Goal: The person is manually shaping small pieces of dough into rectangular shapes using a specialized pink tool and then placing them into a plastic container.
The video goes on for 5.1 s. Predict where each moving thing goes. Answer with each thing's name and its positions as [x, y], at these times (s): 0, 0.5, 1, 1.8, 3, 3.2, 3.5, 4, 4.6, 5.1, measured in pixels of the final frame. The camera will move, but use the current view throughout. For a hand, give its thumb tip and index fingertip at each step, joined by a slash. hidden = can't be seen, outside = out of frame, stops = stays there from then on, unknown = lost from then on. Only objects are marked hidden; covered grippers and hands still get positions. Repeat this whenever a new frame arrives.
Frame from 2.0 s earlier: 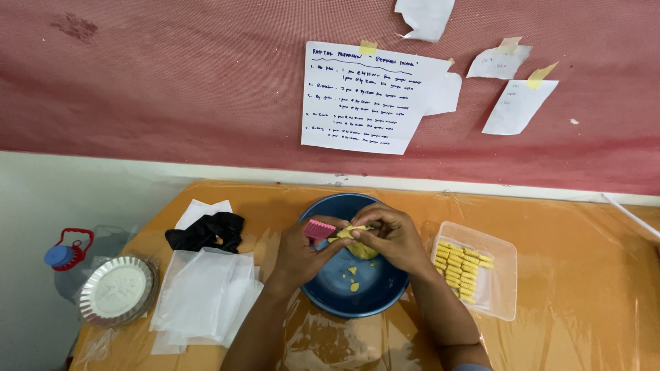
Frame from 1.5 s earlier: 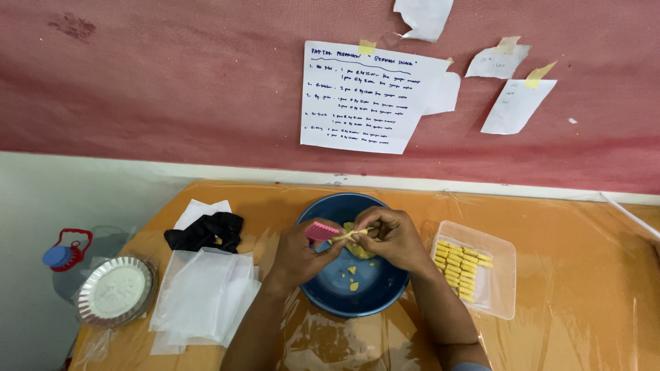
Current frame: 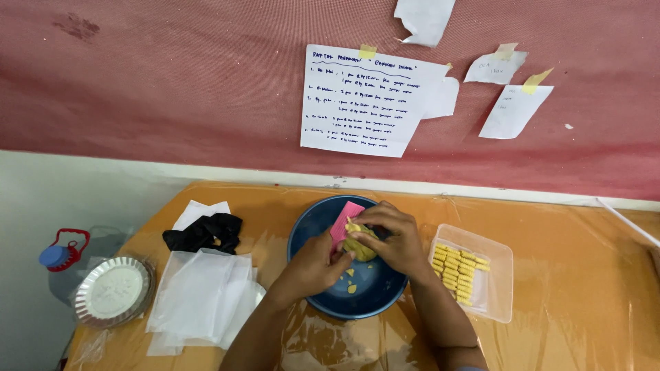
pink ridged dough shaping tool: [344, 222] [347, 224] [353, 225] [354, 232] [364, 238] [362, 238] [357, 240] [354, 241] [353, 242] [356, 235]
small piece of yellow dough: [353, 227] [354, 222] [356, 222] [358, 231] [369, 235] [365, 239] [363, 242] [362, 241] [361, 239] [367, 229]
left hand: [357, 252]/[344, 252] [354, 257]/[342, 259] [352, 244]/[355, 256] [351, 249]/[339, 267] [359, 257]/[354, 268] [358, 255]/[351, 269] [352, 255]/[350, 267] [353, 256]/[345, 272] [352, 259]/[339, 277] [342, 251]/[343, 266]
right hand: [348, 234]/[351, 220] [348, 221]/[352, 214] [363, 216]/[367, 202] [363, 231]/[357, 240] [366, 237]/[367, 246] [365, 229]/[367, 242] [365, 231]/[362, 245] [369, 228]/[368, 244] [360, 228]/[364, 249] [377, 224]/[358, 239]

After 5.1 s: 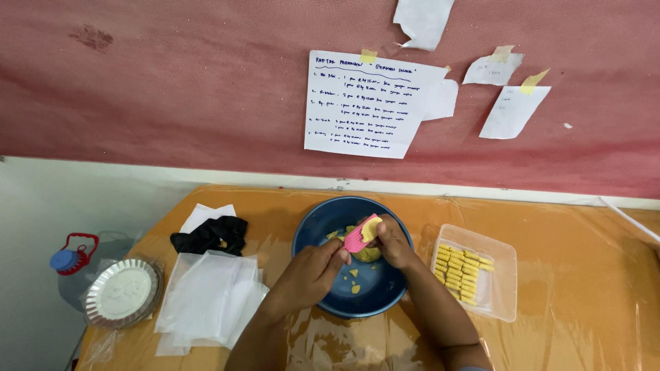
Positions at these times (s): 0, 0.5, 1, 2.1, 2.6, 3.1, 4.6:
pink ridged dough shaping tool: [360, 235] [364, 236] [365, 232] [369, 228] [370, 228] [363, 222] [341, 205]
small piece of yellow dough: [370, 229] [373, 229] [373, 223] [373, 222] [372, 224] [364, 219] [341, 204]
left hand: [346, 251]/[347, 266] [348, 251]/[350, 265] [351, 249]/[355, 261] [353, 248]/[353, 263] [355, 249]/[358, 261] [351, 248]/[355, 257] [330, 225]/[341, 228]
right hand: [381, 225]/[361, 239] [364, 225]/[365, 246] [364, 221]/[357, 240] [358, 224]/[352, 248] [355, 230]/[355, 247] [357, 228]/[357, 252] [341, 244]/[349, 239]

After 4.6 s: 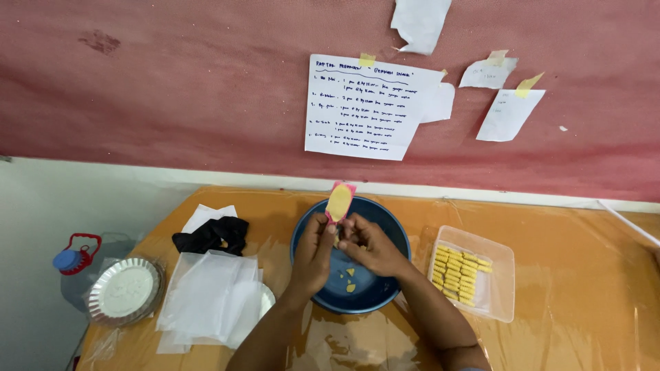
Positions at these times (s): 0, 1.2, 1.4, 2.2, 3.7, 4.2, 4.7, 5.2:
pink ridged dough shaping tool: [339, 203] [327, 228] [326, 225] [324, 222] stops
small piece of yellow dough: [339, 202] [327, 228] [325, 225] [323, 223] stops
left hand: [329, 223]/[340, 226] [337, 246]/[331, 213] [337, 238]/[334, 209] [333, 230]/[337, 221] [345, 230]/[335, 223] [337, 221]/[335, 225] [337, 230]/[336, 229] [333, 230]/[334, 225]
right hand: [340, 242]/[347, 237] [355, 238]/[345, 249] [356, 232]/[347, 243] stops

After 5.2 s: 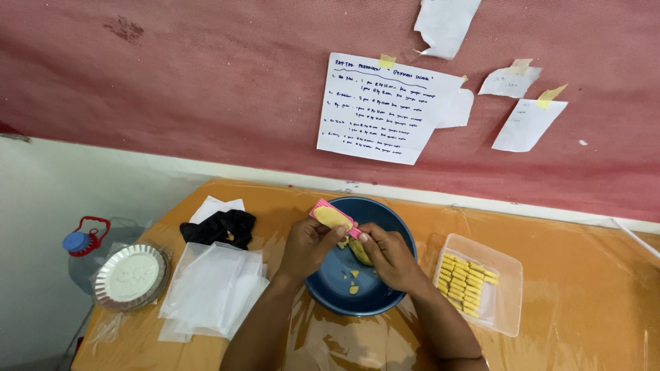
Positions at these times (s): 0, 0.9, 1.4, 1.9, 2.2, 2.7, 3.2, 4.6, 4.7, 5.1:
pink ridged dough shaping tool: [333, 217] [329, 219] [331, 217] [331, 218] [327, 220] [351, 197] [334, 199] [376, 235] stops
small piece of yellow dough: [332, 217] [328, 220] [330, 218] [330, 218] [325, 221] [351, 196] [333, 199] [378, 233] stops
left hand: [343, 230]/[345, 226] [349, 227]/[345, 235] [354, 229]/[349, 214] [351, 225]/[349, 213] [348, 226]/[344, 218] [352, 227]/[345, 202] [326, 219]/[337, 221] [357, 255]/[356, 250] stops
right hand: [363, 233]/[348, 237] [361, 233]/[346, 236] [361, 232]/[348, 237] [362, 231]/[348, 237] [358, 232]/[344, 238] [368, 227]/[354, 229] [375, 226]/[375, 210] [363, 234]/[367, 248] [366, 233]/[367, 245] [370, 232]/[369, 242]

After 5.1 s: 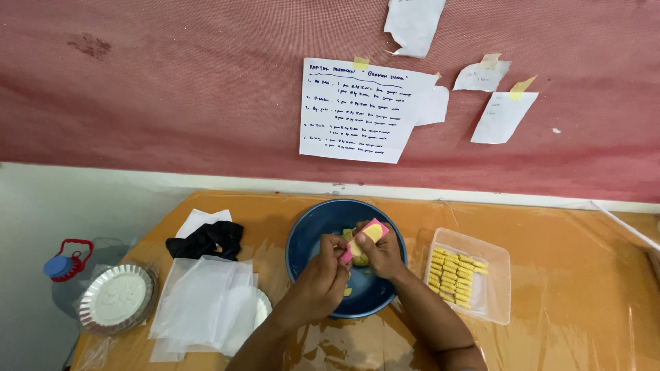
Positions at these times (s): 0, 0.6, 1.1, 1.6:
right hand: [358, 234]/[359, 244] [364, 225]/[362, 239] [367, 223]/[367, 238] [371, 224]/[369, 241]

